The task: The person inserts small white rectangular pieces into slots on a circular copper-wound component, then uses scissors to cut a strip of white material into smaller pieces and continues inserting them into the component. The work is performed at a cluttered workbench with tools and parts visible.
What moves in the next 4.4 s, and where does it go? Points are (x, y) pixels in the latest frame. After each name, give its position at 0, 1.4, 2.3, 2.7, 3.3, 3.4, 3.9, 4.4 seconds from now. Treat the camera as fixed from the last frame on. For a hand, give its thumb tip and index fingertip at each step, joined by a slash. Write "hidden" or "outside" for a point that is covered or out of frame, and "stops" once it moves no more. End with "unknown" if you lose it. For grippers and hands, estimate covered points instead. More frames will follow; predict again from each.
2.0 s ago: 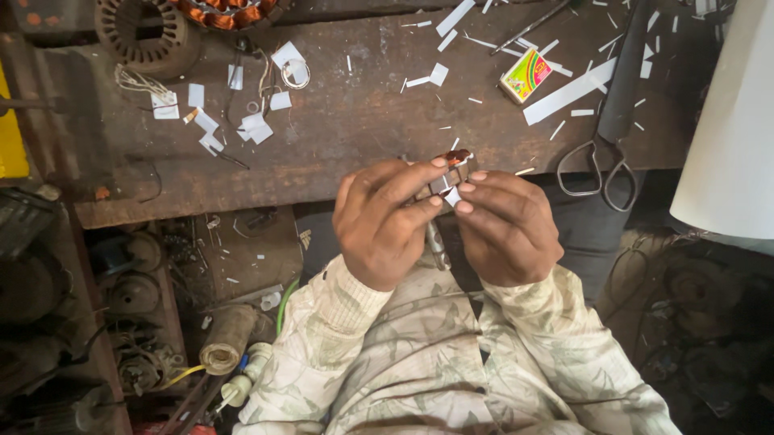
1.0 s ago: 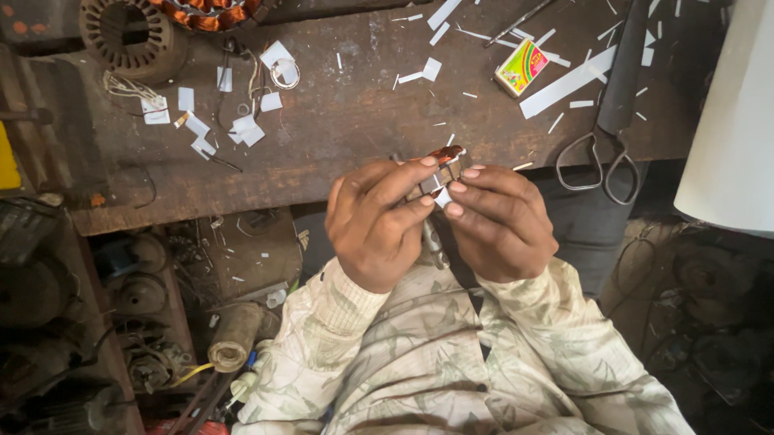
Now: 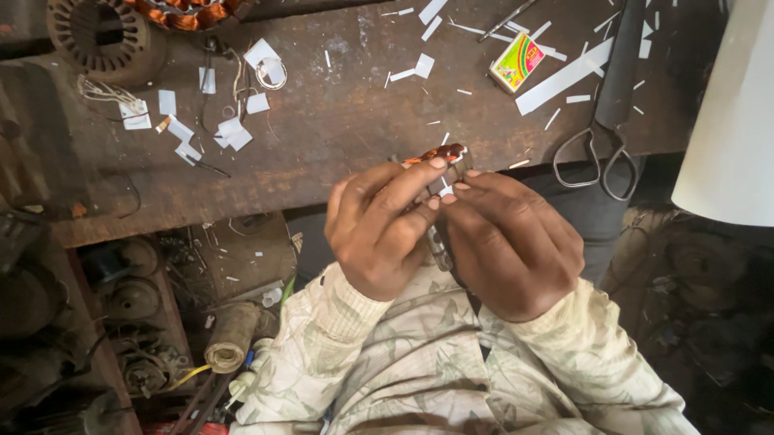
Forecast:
copper-wound stator with metal shaft: (433, 176) (439, 173) (443, 178) (429, 171) (405, 150) (399, 152) (406, 152) (418, 154)
small white paper piece: (446, 191) (448, 193) (464, 195) (453, 188) hidden hidden hidden (460, 173)
left hand: (439, 202)/(426, 204) (418, 190)/(412, 205) (422, 191)/(419, 201) (426, 188)/(428, 147) (406, 165)/(407, 118) (402, 163)/(400, 116) (411, 167)/(413, 116) (408, 173)/(419, 126)
right hand: (457, 200)/(456, 198) (480, 206)/(459, 192) (486, 200)/(483, 198) (456, 181)/(465, 172) (448, 171)/(430, 151) (449, 175)/(424, 150) (454, 175)/(429, 151) (470, 174)/(476, 168)

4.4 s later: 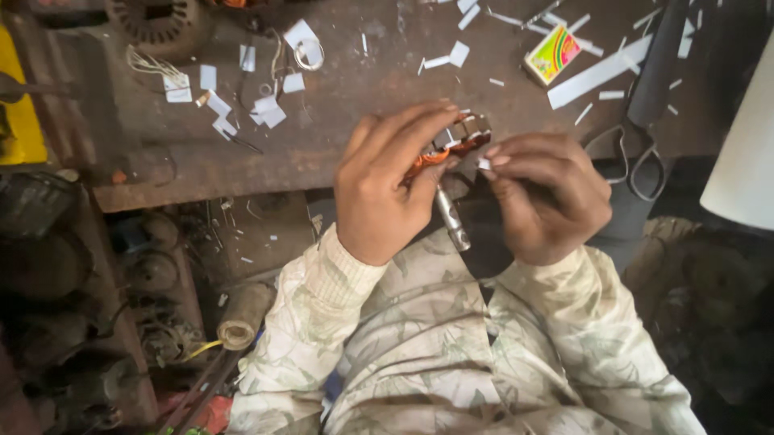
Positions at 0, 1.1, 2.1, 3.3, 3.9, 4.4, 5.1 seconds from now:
copper-wound stator with metal shaft: (444, 141) (456, 156) (463, 161) (457, 164) (442, 148) (436, 165) (443, 181)
small white paper piece: (484, 163) (465, 169) (473, 171) hidden hidden hidden hidden
left hand: (431, 161)/(447, 113) (424, 176)/(457, 127) (447, 173)/(474, 128) (439, 175)/(464, 133) (460, 166)/(431, 111) (444, 194)/(416, 126) (455, 230)/(439, 168)
right hand: (493, 165)/(501, 158) (469, 174)/(475, 168) (477, 181)/(485, 162) (469, 195)/(489, 149) (470, 211)/(487, 204) (510, 165)/(513, 150) (489, 202)/(503, 181)

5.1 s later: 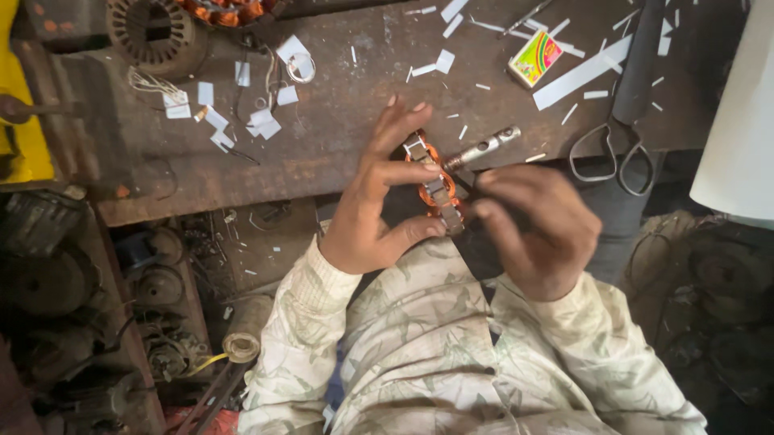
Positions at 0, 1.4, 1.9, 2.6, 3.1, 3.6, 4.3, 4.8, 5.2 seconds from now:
copper-wound stator with metal shaft: (433, 181) (443, 192) (443, 173) (462, 140) (455, 161) (448, 164) (450, 144) (460, 128) (456, 143)
left hand: (447, 229)/(428, 169) (438, 220)/(448, 159) (439, 198)/(440, 145) (473, 169)/(453, 141) (468, 184)/(452, 157) (458, 178)/(444, 170) (459, 159)/(446, 150) (457, 125)/(449, 107) (470, 148)/(467, 133)
right hand: (480, 200)/(491, 179) (444, 235)/(468, 203) (458, 210)/(478, 177) (506, 150)/(514, 113) (482, 182)/(488, 142) (473, 180)/(479, 144) (473, 161)/(481, 150) (490, 139)/(486, 119) (601, 157)/(609, 130)

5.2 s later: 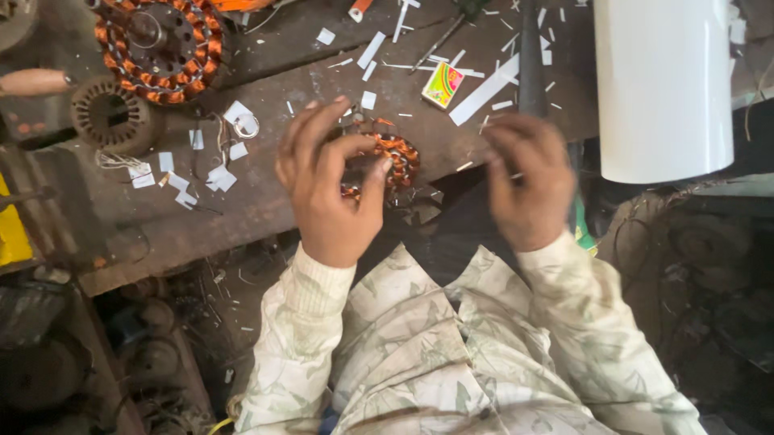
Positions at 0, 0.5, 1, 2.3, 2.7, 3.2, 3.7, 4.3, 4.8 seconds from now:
large black scissors: (532, 91) (545, 126) (529, 216) (502, 189) (504, 194) (510, 203) (502, 203) (498, 208) (504, 206)
long white paper strip: (484, 92) (499, 89) (489, 117) (534, 117) (539, 119) (525, 111) stops
left hand: (378, 164)/(366, 151) (502, 190)/(491, 124) (472, 185)/(480, 155) (493, 139)/(483, 124) (494, 140)/(485, 125) (502, 134)/(506, 115) (502, 141)/(493, 125) stops
right hand: (493, 154)/(489, 131) (537, 177)/(577, 134) (540, 270)/(529, 230) (495, 260)/(487, 207) (494, 259)/(490, 209) (505, 270)/(494, 216) (490, 267)/(489, 212) (486, 262)/(484, 216) (492, 265)/(489, 216)

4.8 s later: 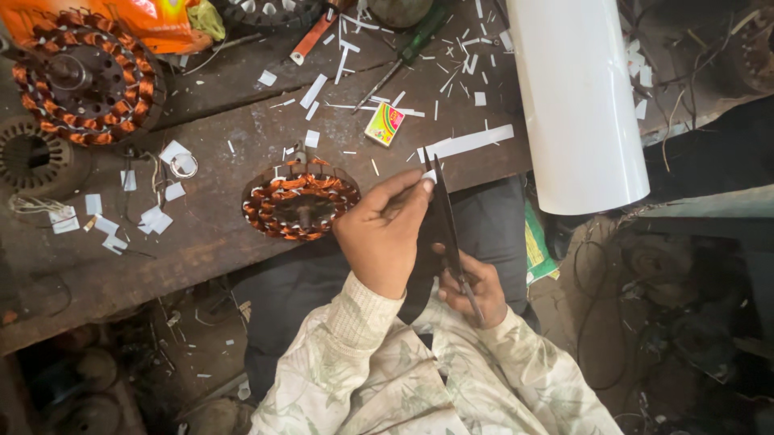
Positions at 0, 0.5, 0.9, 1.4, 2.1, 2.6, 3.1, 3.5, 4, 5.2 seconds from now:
large black scissors: (449, 238) (466, 226) (471, 150) (464, 147) stops
small white paper piece: (429, 176) (430, 213) (375, 286) (385, 292) (400, 300) (394, 303) (429, 323) (408, 313) (401, 316) (331, 210)
left hand: (424, 187)/(415, 172) (428, 219)/(423, 208) (376, 293)/(377, 274) (389, 290)/(390, 278) (396, 300)/(400, 291) (382, 301)/(379, 298) (396, 309)/(390, 290) (406, 323)/(399, 304) (390, 313)/(391, 308) (306, 214)/(252, 180)
right hand: (442, 298)/(436, 249) (448, 273)/(464, 223) (465, 195)/(485, 175) (406, 292)/(401, 276) (404, 299)/(405, 304) (406, 307)/(407, 298) (428, 326)/(432, 319) (420, 315)/(418, 309) (408, 325)/(412, 308) (346, 215)/(344, 207)

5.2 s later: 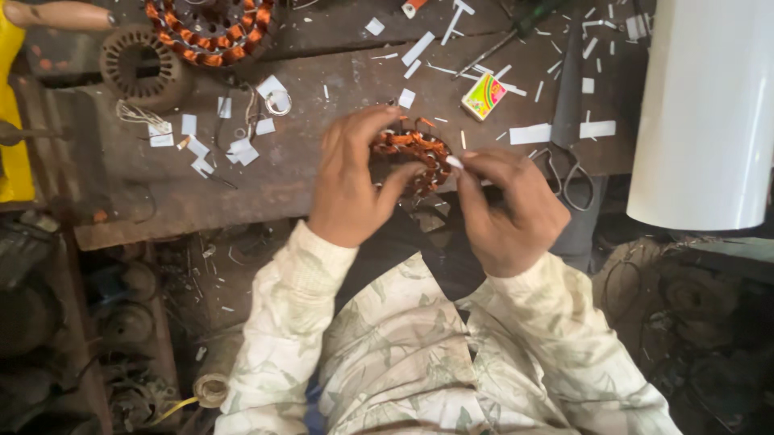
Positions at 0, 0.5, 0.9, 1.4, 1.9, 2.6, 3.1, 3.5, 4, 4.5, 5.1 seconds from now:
copper-wound stator with metal shaft: (402, 157) (418, 187) (421, 192) (424, 192) (426, 190) (428, 188) (429, 186) (427, 185) (417, 192) (417, 189) (418, 207)
small white paper piece: (455, 162) (430, 188) (432, 199) (437, 201) (436, 193) (436, 185) (437, 184) (436, 180) (429, 193) (429, 192) hidden
left hand: (420, 161)/(387, 111) (416, 193)/(413, 185) (416, 199)/(412, 191) (420, 201)/(419, 190) (425, 200)/(422, 193) (423, 203)/(424, 191) (428, 204)/(424, 194) (433, 197)/(425, 197) (428, 198)/(412, 188) (431, 200)/(407, 189) (436, 225)/(412, 197)
right hand: (466, 171)/(473, 161) (437, 192)/(441, 188) (437, 199)/(439, 202) (436, 202)/(445, 203) (445, 201)/(447, 193) (452, 191)/(444, 182) (453, 193)/(447, 185) (452, 193)/(444, 181) (442, 200)/(451, 174) (439, 198)/(451, 181) (442, 227)/(459, 204)

